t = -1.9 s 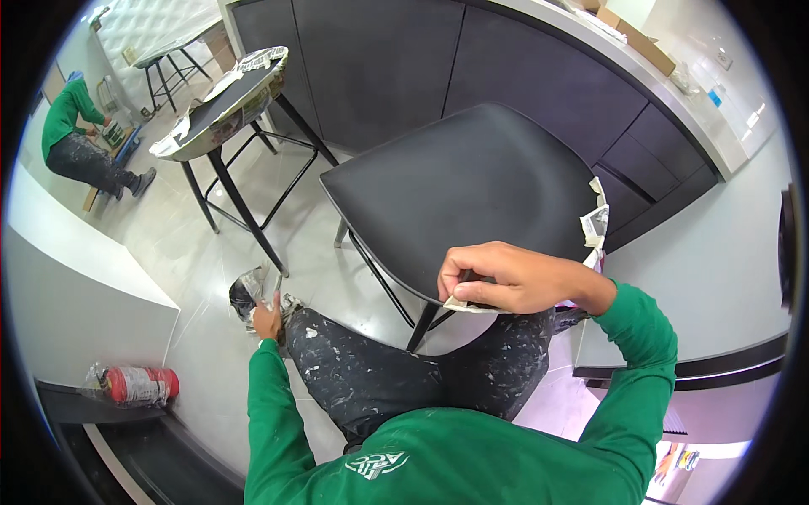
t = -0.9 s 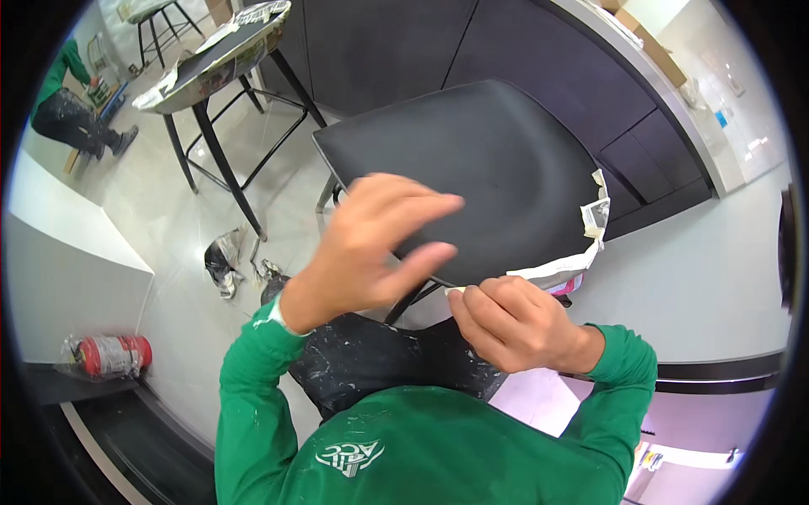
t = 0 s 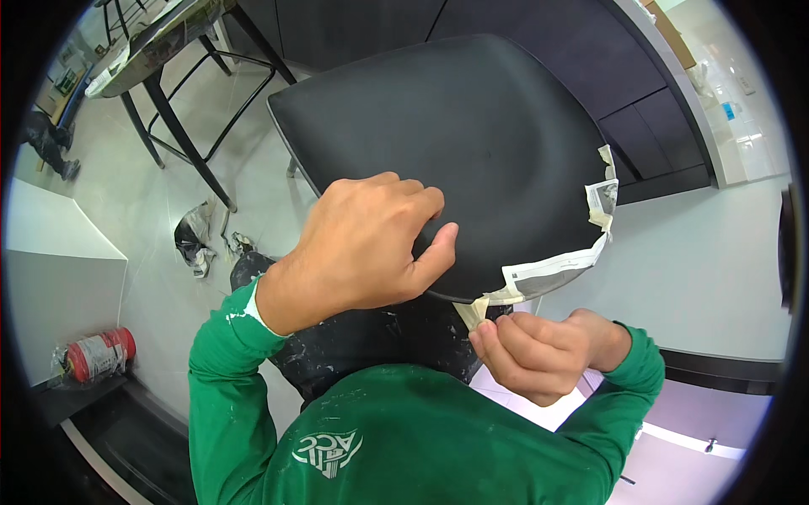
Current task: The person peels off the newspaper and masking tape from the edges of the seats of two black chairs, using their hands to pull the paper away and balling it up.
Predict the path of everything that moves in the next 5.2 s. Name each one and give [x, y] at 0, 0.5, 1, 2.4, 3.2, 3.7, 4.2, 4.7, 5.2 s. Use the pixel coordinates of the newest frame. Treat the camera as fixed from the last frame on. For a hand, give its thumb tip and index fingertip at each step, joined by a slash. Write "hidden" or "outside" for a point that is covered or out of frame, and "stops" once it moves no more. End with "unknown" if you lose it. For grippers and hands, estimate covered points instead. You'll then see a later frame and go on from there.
black bar stool: [455, 151] [442, 188] [470, 199] [535, 176] [566, 185] [524, 161] [477, 147] [468, 145] [530, 180]
newspaper sheet with taped edges: [559, 268] [559, 268] [559, 268] [559, 268] [564, 274] [526, 291] [525, 277] [546, 277] [544, 292]
long masking tape strip: [474, 312] [479, 297] [518, 266] [565, 252] [605, 270] hidden hidden hidden hidden
left hand: [439, 233]/[420, 222] [437, 225]/[412, 210] [443, 223]/[410, 214] [432, 268]/[405, 241] [493, 296]/[475, 296] [468, 203]/[465, 180] [457, 203]/[459, 178] [458, 201]/[462, 174] [463, 206]/[460, 180]
right hand: [493, 331]/[488, 328] [502, 342]/[490, 328] [463, 286]/[457, 271] [558, 272]/[575, 275] [602, 282]/[663, 268] [519, 283]/[506, 267] [502, 292]/[504, 301] [525, 299]/[526, 294] [481, 353]/[481, 347]

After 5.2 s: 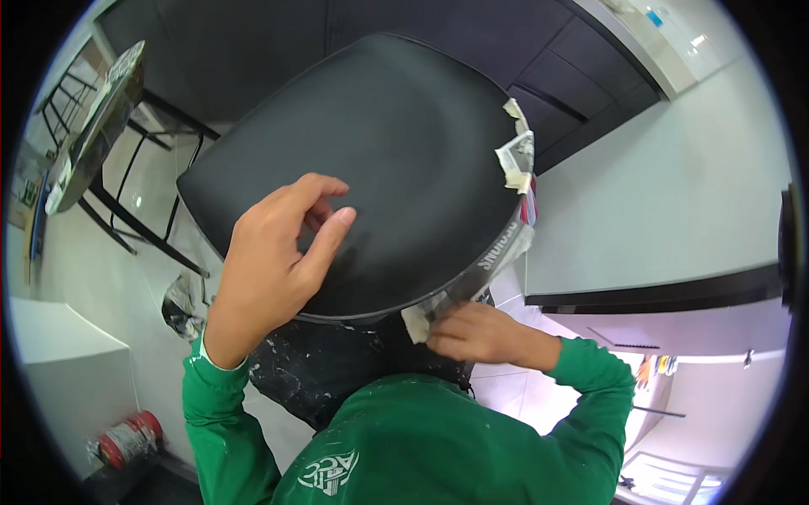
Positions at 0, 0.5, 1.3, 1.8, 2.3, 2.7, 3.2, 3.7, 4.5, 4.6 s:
black bar stool: [367, 170] [390, 157] [332, 157] [318, 160] [336, 152] [360, 138] [327, 152] [320, 160] [310, 167] [310, 166]
newspaper sheet with taped edges: [487, 268] [477, 255] [383, 297] [374, 305] [375, 296] [459, 257] stops
left hand: [342, 216]/[337, 192] [378, 309]/[366, 293] [235, 283]/[189, 261] [258, 191]/[227, 215] [249, 203]/[217, 227] [411, 264]/[395, 239] [401, 280]/[391, 256] [399, 285]/[390, 261] [387, 275]/[385, 266] [387, 275]/[385, 266]
right hand: [446, 347]/[442, 341] [543, 215]/[545, 197] [429, 225]/[420, 212] [445, 196]/[452, 206] [443, 277]/[446, 270] [495, 125]/[480, 115] [485, 176]/[489, 178] [489, 165]/[493, 168] [495, 157]/[495, 161] [495, 157]/[495, 162]

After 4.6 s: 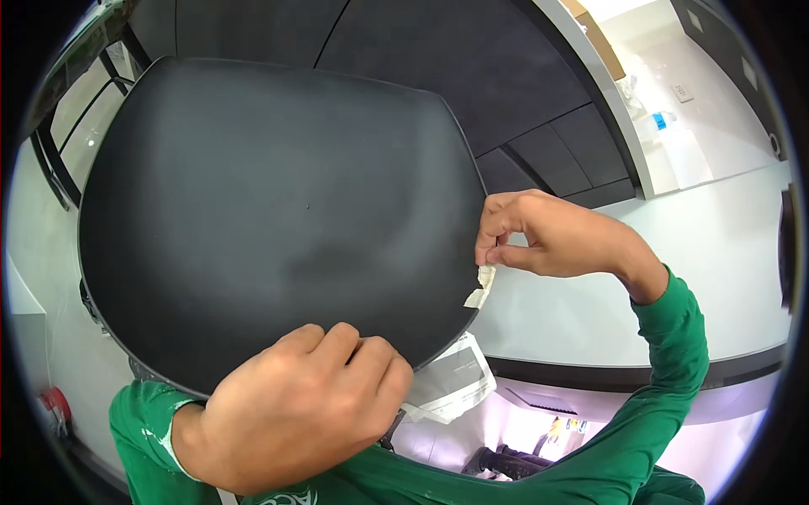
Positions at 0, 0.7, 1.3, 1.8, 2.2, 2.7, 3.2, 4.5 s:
left hand: [357, 376]/[357, 367] [357, 375]/[355, 366] [357, 372]/[350, 358] [360, 378]/[354, 355] [360, 375]/[353, 355] [358, 375]/[353, 356] [358, 373]/[351, 356] [365, 378]/[358, 348]
right hand: [496, 258]/[493, 261] [496, 267]/[486, 265] [499, 265]/[503, 259] [500, 278]/[499, 275] [503, 294]/[498, 280] [487, 282]/[483, 281] [487, 279]/[491, 284] [479, 291]/[482, 283]

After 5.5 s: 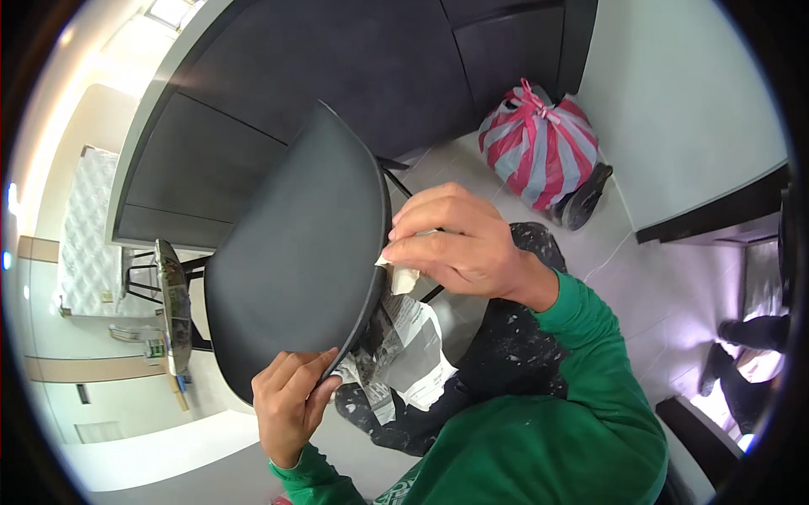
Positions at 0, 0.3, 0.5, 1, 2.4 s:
black bar stool: [303, 252] [305, 256] [308, 258] [299, 253] [333, 303]
newspaper sheet with taped edges: [398, 353] [382, 337] [368, 348] [360, 340] [446, 422]
left hand: [348, 378]/[331, 353] [337, 388]/[312, 369] [324, 393]/[295, 381] [308, 407]/[272, 405] [355, 485]/[297, 463]
right hand: [400, 267]/[396, 254] [430, 314]/[439, 307] [422, 345]/[431, 334] [391, 346]/[404, 320] [452, 384]/[454, 375]

